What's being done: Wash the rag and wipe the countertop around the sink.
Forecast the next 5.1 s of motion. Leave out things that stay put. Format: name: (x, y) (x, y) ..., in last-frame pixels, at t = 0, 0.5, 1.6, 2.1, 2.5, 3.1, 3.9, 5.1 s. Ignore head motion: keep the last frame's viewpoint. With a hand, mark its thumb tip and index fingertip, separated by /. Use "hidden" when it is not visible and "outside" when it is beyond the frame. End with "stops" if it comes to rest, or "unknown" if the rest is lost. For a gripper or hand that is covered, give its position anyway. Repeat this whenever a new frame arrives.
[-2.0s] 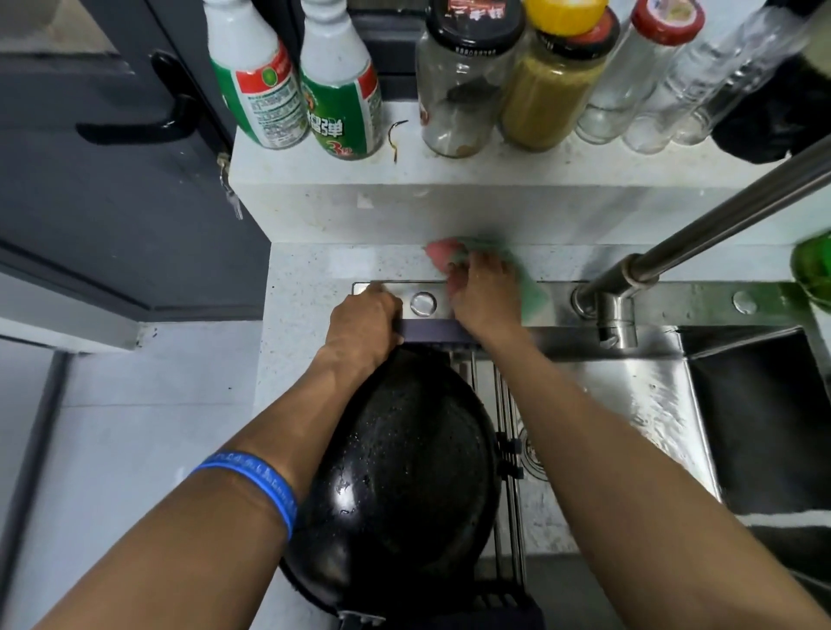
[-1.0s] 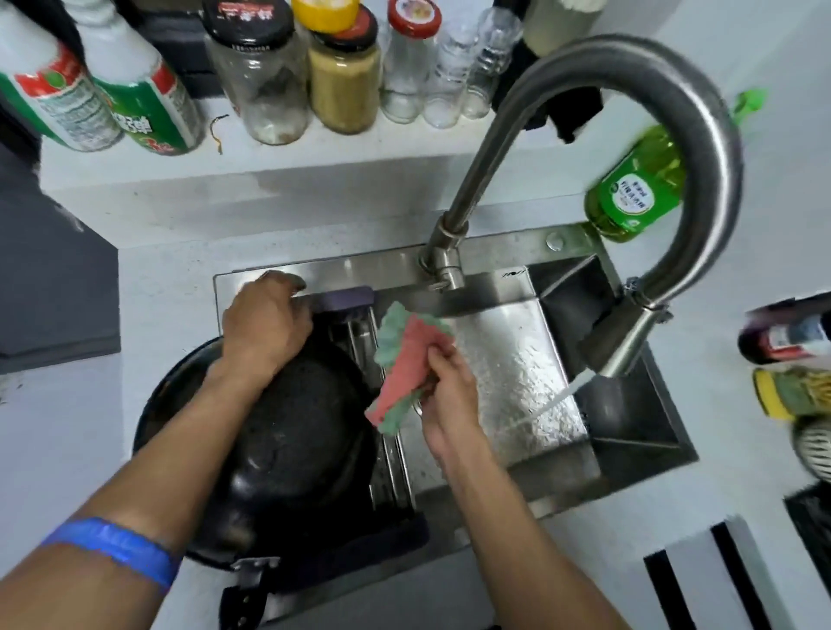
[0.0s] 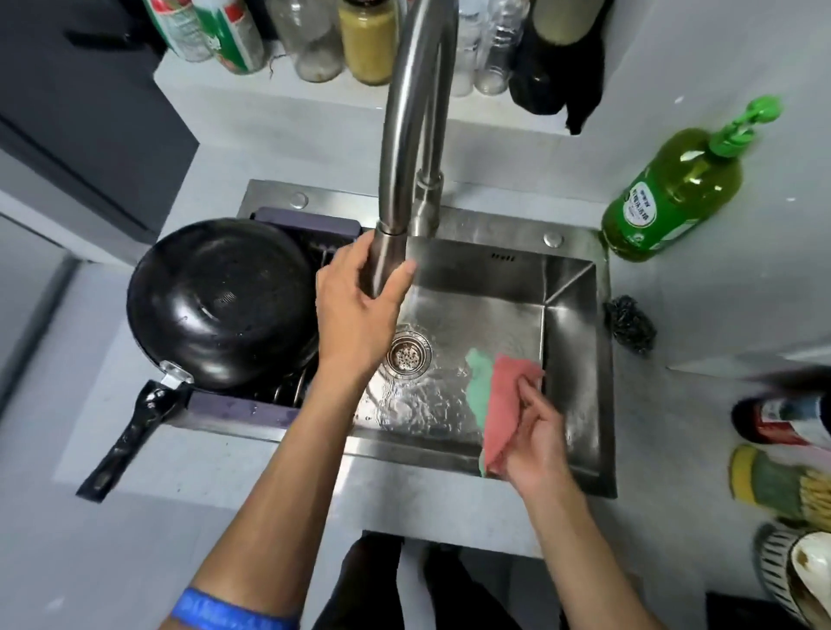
pink and green rag: (500, 403) (477, 213) (573, 205) (612, 250) (612, 247) (655, 257) (652, 272) (587, 438)
green dish soap pump bottle: (675, 192) (675, 192) (675, 192) (672, 204) (669, 199) (686, 157) (675, 193) (675, 193)
left hand: (412, 263)/(390, 244) (446, 353)/(453, 336) (580, 235)/(583, 210) (722, 179)/(707, 127) (726, 146)/(724, 119) (726, 95)/(717, 55) (630, 292)/(624, 284) (487, 405)/(493, 400)
right hand: (505, 381)/(498, 364) (476, 196)/(465, 202) (559, 239)/(560, 236) (565, 270)/(565, 241) (562, 266)/(571, 229) (605, 248)/(606, 236) (639, 282)/(635, 260) (541, 444)/(536, 443)

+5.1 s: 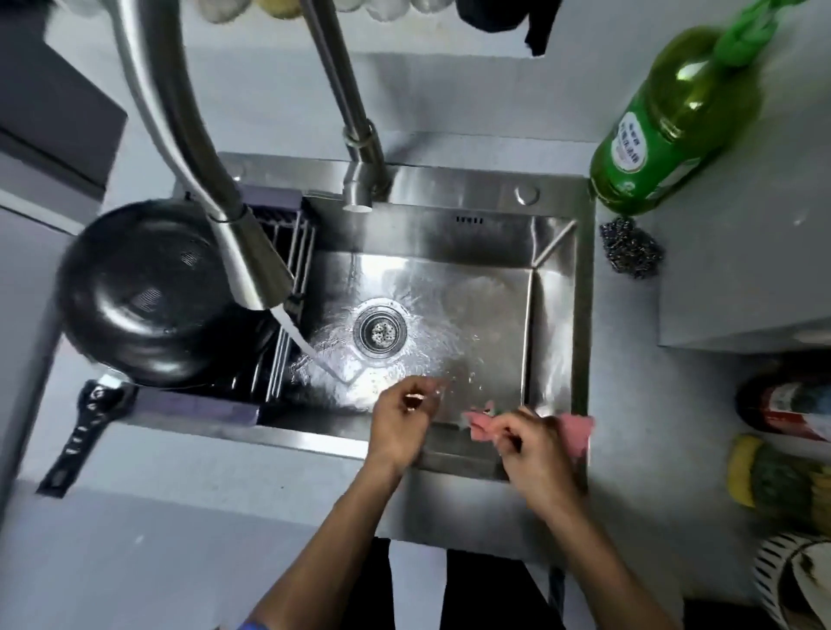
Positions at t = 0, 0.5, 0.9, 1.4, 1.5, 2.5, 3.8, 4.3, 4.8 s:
pink and green rag: (552, 431) (380, 404) (402, 398) (335, 344) (340, 351) hidden hidden hidden hidden
steel gooseneck faucet with spray head: (175, 123) (247, 73) (247, 37) stops
left hand: (436, 398)/(441, 393) (233, 351)/(209, 254) (323, 350)/(315, 296) (324, 309)/(367, 330) (332, 317)/(368, 335) (361, 335)/(383, 331) (387, 301)/(393, 327) (359, 328)/(380, 324) (362, 311)/(372, 321)
right hand: (502, 436)/(493, 437) (394, 392)/(391, 390) (411, 374)/(411, 358) (326, 323)/(336, 319) (340, 318)/(339, 320) (361, 328)/(338, 331) (398, 312)/(375, 312) (364, 311)/(362, 307) (368, 312)/(366, 304)

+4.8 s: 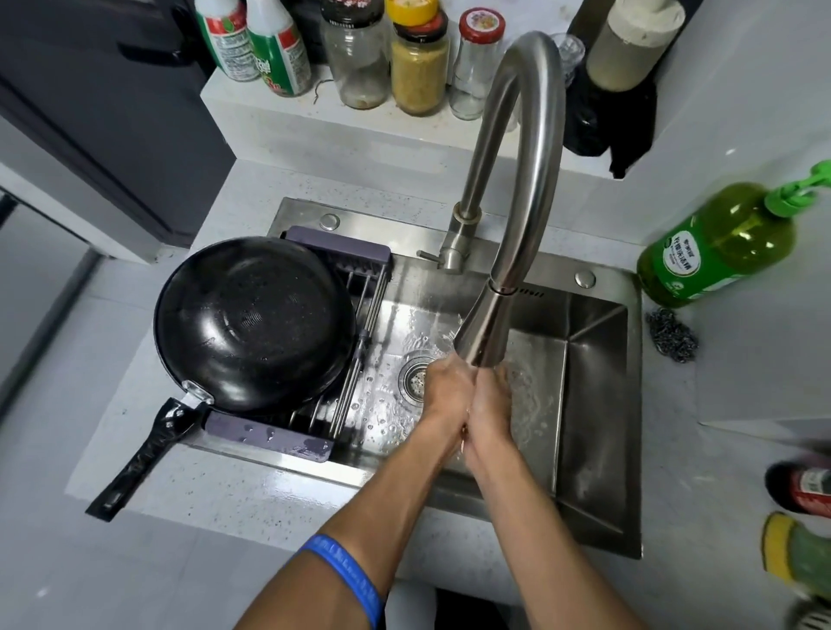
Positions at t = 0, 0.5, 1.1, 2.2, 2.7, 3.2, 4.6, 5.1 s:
pink and green rag: hidden hidden hidden hidden hidden hidden (698, 389) (700, 425)
left hand: (464, 363)/(479, 373) (435, 353)/(460, 364) (460, 382)/(479, 382) (462, 378)/(448, 335) unknown
right hand: (468, 364)/(461, 356) (451, 366)/(444, 364) (468, 370)/(457, 371) (439, 374)/(435, 368) unknown

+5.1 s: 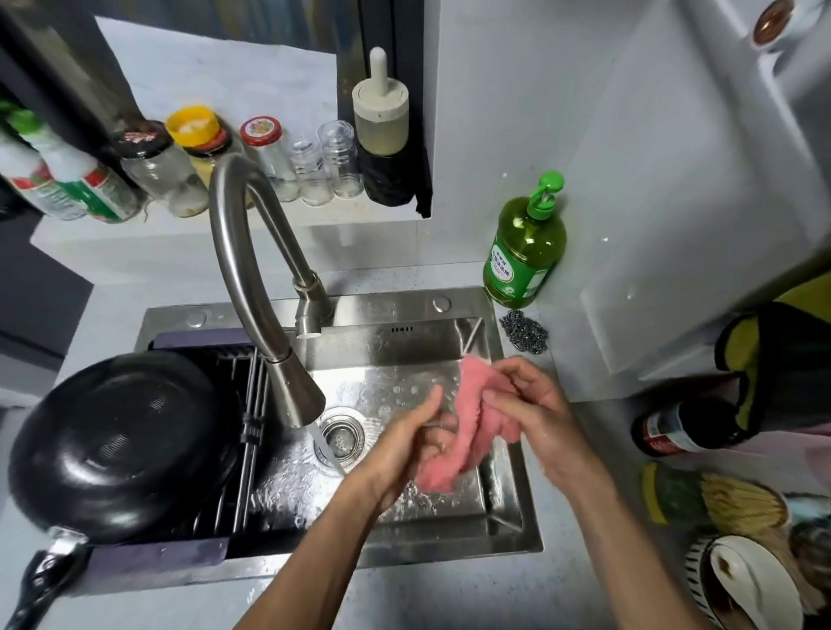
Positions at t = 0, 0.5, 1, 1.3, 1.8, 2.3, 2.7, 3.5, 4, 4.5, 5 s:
pink and green rag: (470, 421) (454, 401) (485, 384) (501, 422) (531, 392) (536, 387) (488, 407) stops
steel gooseneck faucet with spray head: (238, 260) (238, 260) (238, 260) (238, 260) (238, 260) (238, 260) (238, 260) (380, 201) (351, 211) (279, 236) (266, 247)
left hand: (446, 390)/(463, 425) (471, 381)/(477, 373) (475, 374)/(468, 383) (465, 411)/(472, 382) (520, 345)/(519, 327) (423, 494)/(433, 484) (294, 556)/(301, 546) (228, 595)/(234, 547) (229, 587)/(234, 546) (219, 559)/(232, 534) (277, 332)/(282, 336)
right hand: (478, 397)/(481, 379) (499, 403)/(463, 411) (527, 410)/(519, 401) (533, 440)/(556, 418) (572, 432)/(572, 434) (508, 390)/(517, 365) (225, 401)/(272, 373) (378, 331)/(392, 340) (352, 391)/(374, 406) (262, 357)/(289, 378) (254, 400)/(289, 368)

